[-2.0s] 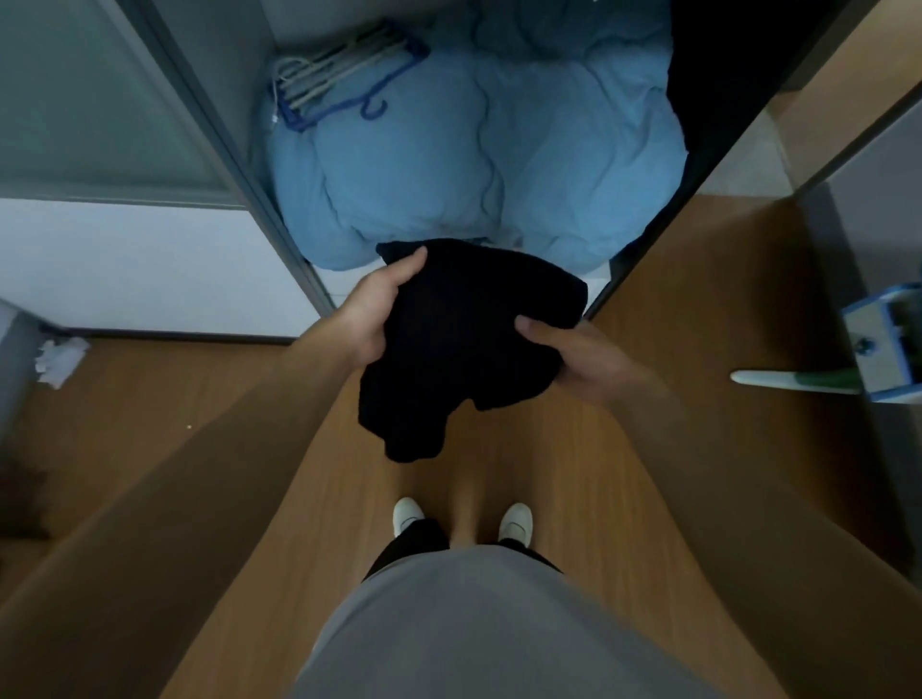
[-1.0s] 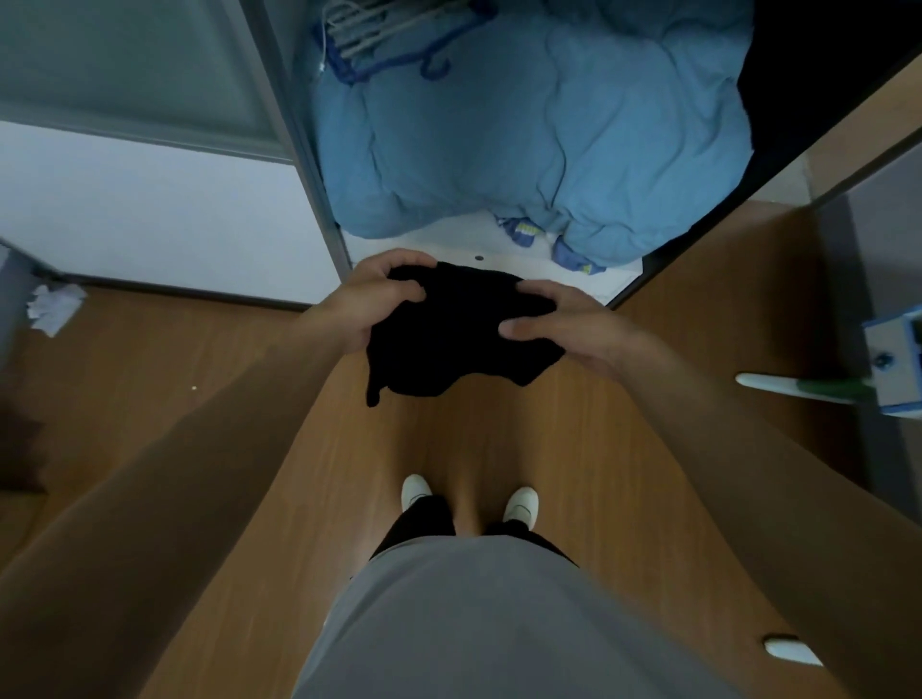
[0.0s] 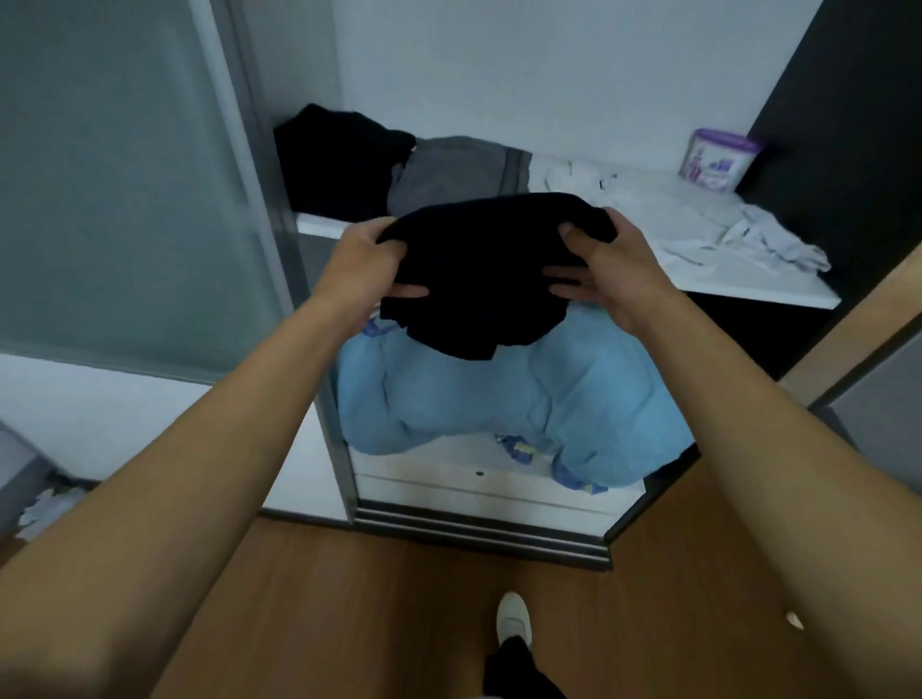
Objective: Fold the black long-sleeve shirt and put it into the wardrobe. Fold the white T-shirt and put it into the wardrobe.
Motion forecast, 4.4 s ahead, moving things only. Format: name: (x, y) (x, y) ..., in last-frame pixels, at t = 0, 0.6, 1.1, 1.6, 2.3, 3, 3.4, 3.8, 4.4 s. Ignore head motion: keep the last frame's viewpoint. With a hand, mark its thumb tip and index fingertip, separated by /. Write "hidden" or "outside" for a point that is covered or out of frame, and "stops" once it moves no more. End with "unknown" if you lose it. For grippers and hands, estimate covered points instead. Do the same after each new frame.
black long-sleeve shirt: (487, 270) (497, 76) (472, 180) (469, 186) (496, 179) (469, 165) stops
white printed T-shirt: (691, 228) (691, 228) (691, 228) (691, 228) (691, 228) (684, 247) (655, 279) (518, 417) (513, 512)
left hand: (400, 253)/(426, 234) (430, 47)/(437, 58) (456, 142)/(455, 139) (448, 145)/(445, 144) (493, 128)/(507, 117) (627, 203)/(611, 217) (601, 249)/(619, 246) (535, 333)/(549, 348) (549, 339)/(578, 361)
right hand: (557, 226)/(565, 225) (543, 115)/(550, 89) (487, 135)/(487, 132) (501, 162)/(502, 161) (565, 159)/(566, 153) (630, 254)/(646, 259) (649, 278)/(635, 270) (609, 317)/(589, 253) (592, 411)/(591, 421)

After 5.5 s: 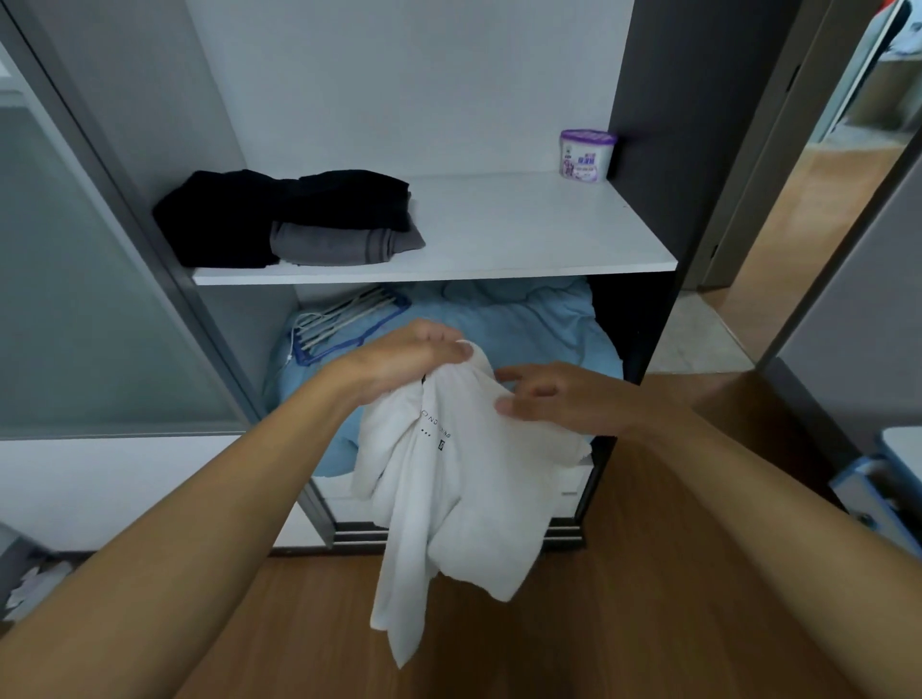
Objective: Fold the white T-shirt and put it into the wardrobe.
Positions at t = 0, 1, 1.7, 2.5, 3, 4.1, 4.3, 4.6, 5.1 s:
white printed T-shirt: (464, 476) (461, 461) (466, 445) (468, 472) (487, 490) (467, 542) (467, 534) (481, 524) (500, 513)
left hand: (473, 351)/(460, 371) (344, 341)/(358, 348) (338, 347)/(357, 344) (387, 368)/(380, 374) (468, 404)/(474, 419) (474, 438)/(491, 438) (477, 435)/(492, 436) (432, 472)/(446, 471) (434, 478)/(432, 476)
right hand: (492, 406)/(495, 427) (498, 378)/(517, 397) (512, 365)/(548, 392) (541, 357)/(550, 368) (502, 400)/(505, 416) (478, 421)/(491, 386) (474, 427)/(490, 434) (475, 423)/(486, 436) (477, 422)/(473, 428)

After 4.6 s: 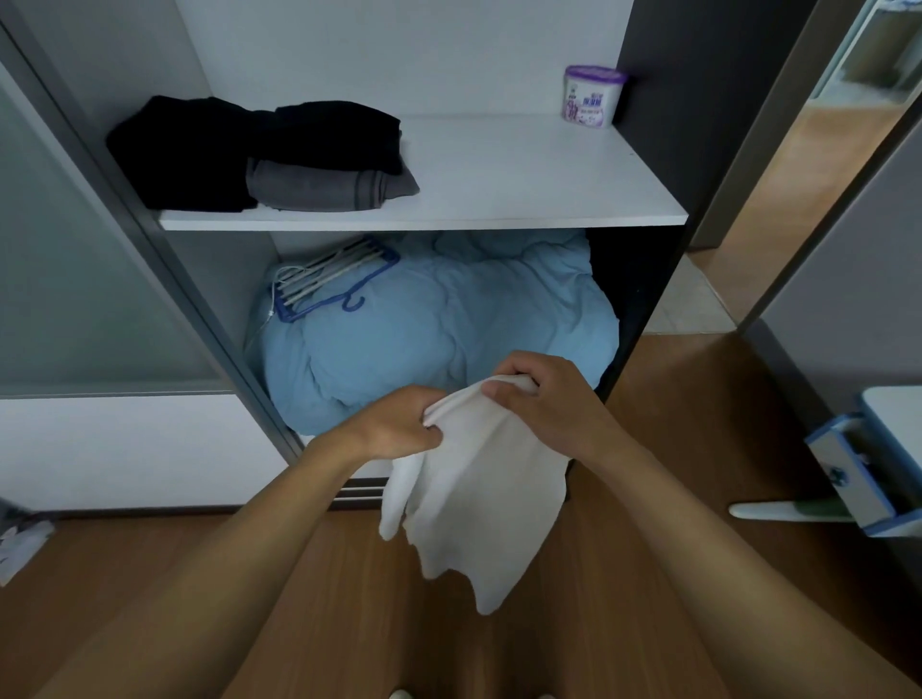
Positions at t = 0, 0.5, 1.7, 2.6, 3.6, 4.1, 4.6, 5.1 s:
white printed T-shirt: (478, 483) (496, 473) (474, 518) (458, 489) (435, 507) (426, 490) (456, 499) (461, 494)
left hand: (435, 433)/(450, 432) (436, 440)/(434, 437) (399, 454)/(404, 448) (374, 414)/(391, 423) (402, 405)/(397, 387) (383, 413)/(405, 411) (436, 474)/(451, 473) (445, 409)/(437, 427)
right hand: (485, 383)/(497, 396) (487, 382)/(484, 388) (492, 439)/(485, 441) (455, 449)/(501, 452) (428, 448)/(418, 450) (406, 404)/(388, 385) (477, 372)/(476, 381) (526, 448)/(521, 476)

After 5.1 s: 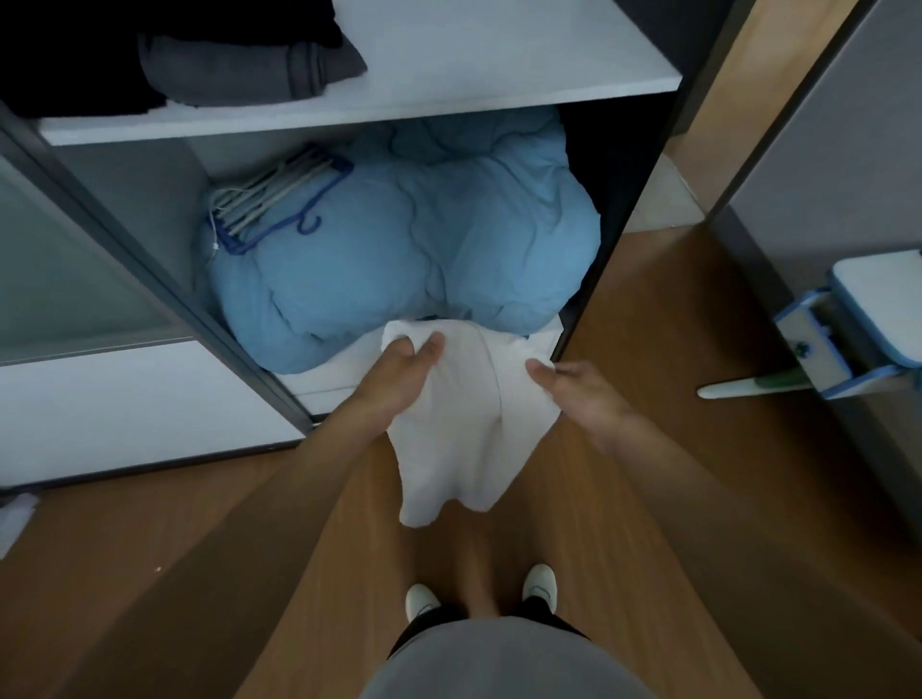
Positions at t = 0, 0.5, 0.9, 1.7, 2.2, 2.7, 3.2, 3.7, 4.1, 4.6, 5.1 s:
white printed T-shirt: (464, 411) (469, 390) (475, 412) (496, 395) (471, 392) (463, 420) (478, 394) (436, 395) (359, 424) (327, 356) (253, 204)
left hand: (437, 325)/(428, 347) (433, 320)/(438, 338) (431, 335)/(450, 349) (451, 343)/(459, 340) (439, 339)/(437, 344) (430, 334)/(413, 344) (424, 346)/(431, 332) (387, 342)/(401, 348) (298, 341)/(313, 356) (230, 335)/(238, 327) (158, 180)/(132, 80)
right hand: (527, 357)/(525, 385) (522, 353)/(508, 351) (514, 341)/(512, 343) (518, 337)/(514, 337) (526, 343)/(540, 302) (497, 391)/(481, 381) (511, 332)/(491, 336) (519, 289)/(493, 304) (390, 370)/(396, 353) (333, 236)/(349, 264) (295, 167)/(323, 98)

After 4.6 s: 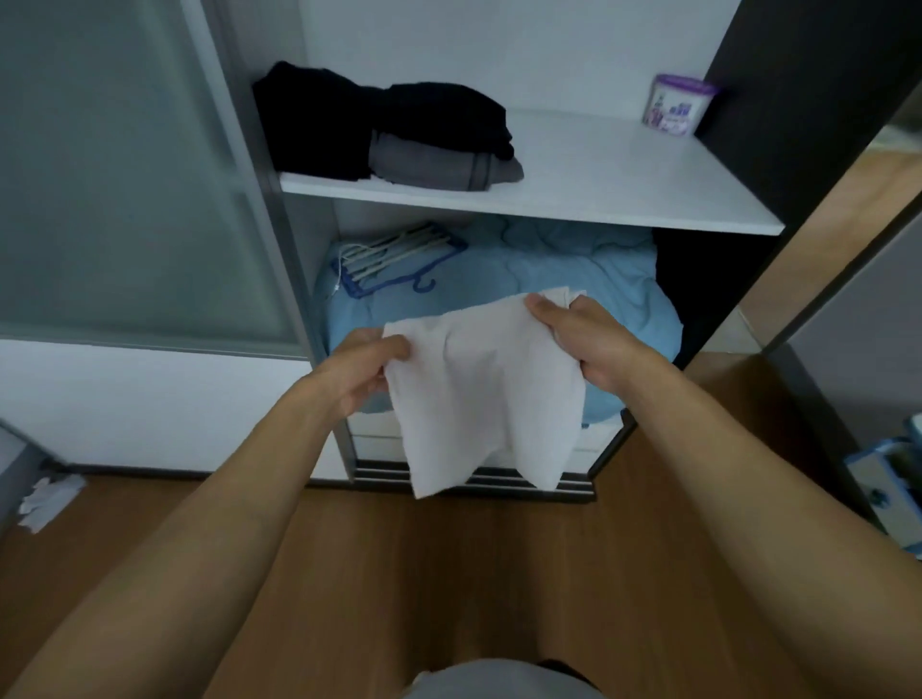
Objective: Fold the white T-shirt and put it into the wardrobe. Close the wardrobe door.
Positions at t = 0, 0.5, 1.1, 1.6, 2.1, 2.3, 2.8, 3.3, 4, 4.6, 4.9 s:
black long-sleeve shirt: (444, 117) (444, 117) (444, 117) (444, 117) (444, 117) (420, 128) (413, 123) (425, 99) (427, 90) (435, 75) (435, 75)
white printed T-shirt: (487, 386) (465, 266) (495, 149) outside (439, 114) (438, 117) (465, 121) (468, 102) (456, 94) (470, 84) (470, 84)
folded grey garment: (439, 163) (439, 163) (439, 163) (439, 163) (439, 163) (431, 162) (430, 162) (442, 132) (443, 113) (426, 68) (426, 68)
pile of folded black clothes: (317, 123) (317, 123) (317, 123) (317, 123) (317, 123) (303, 113) (312, 113) (331, 92) (341, 74) (326, 34) (326, 34)
left hand: (410, 353)/(417, 348) (409, 229)/(415, 163) (439, 96)/(440, 88) outside (401, 76)/(399, 83) (354, 92)/(341, 90) (363, 109)/(357, 95) (372, 90)/(368, 78) (364, 94)/(366, 81) (285, 119)/(283, 134) (264, 154)/(257, 159)
right hand: (527, 292)/(524, 316) (521, 238)/(540, 196) (587, 105)/(578, 96) (545, 1)/outside (459, 60)/(461, 49) (410, 72)/(415, 66) (426, 86)/(431, 84) (439, 67)/(442, 65) (439, 74)/(441, 67) (306, 30)/(295, 53) (224, 13)/(227, 54)

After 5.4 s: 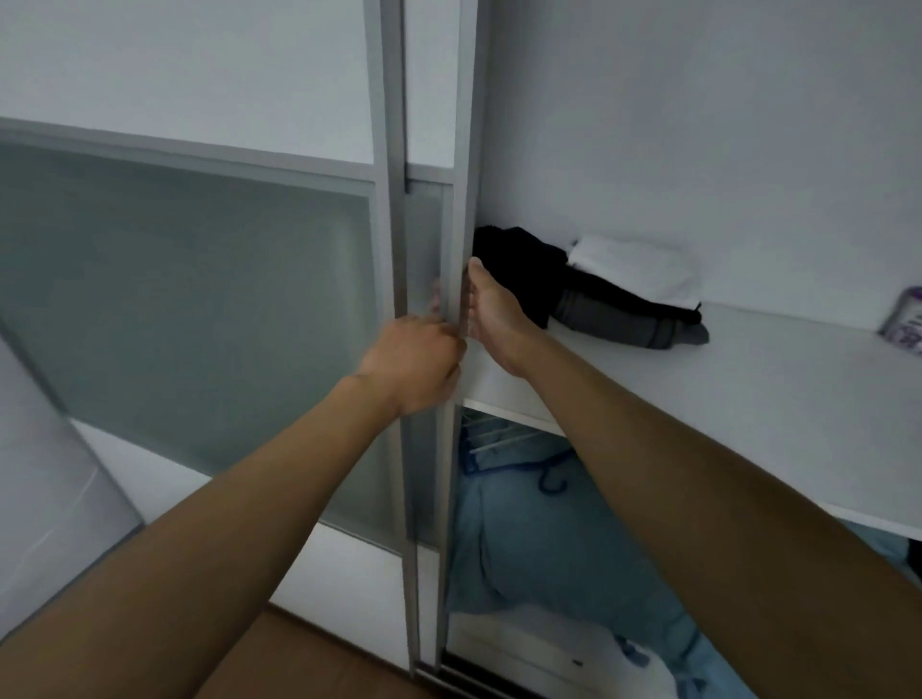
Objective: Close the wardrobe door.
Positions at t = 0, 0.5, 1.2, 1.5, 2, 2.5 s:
sliding wardrobe door with frosted glass: (439, 324) (523, 370) (709, 413) (804, 447) (891, 476) outside
left hand: (455, 360)/(446, 364) (610, 414)/(616, 412) outside outside outside outside
right hand: (470, 260)/(433, 290) (680, 300)/(627, 333) outside outside outside outside

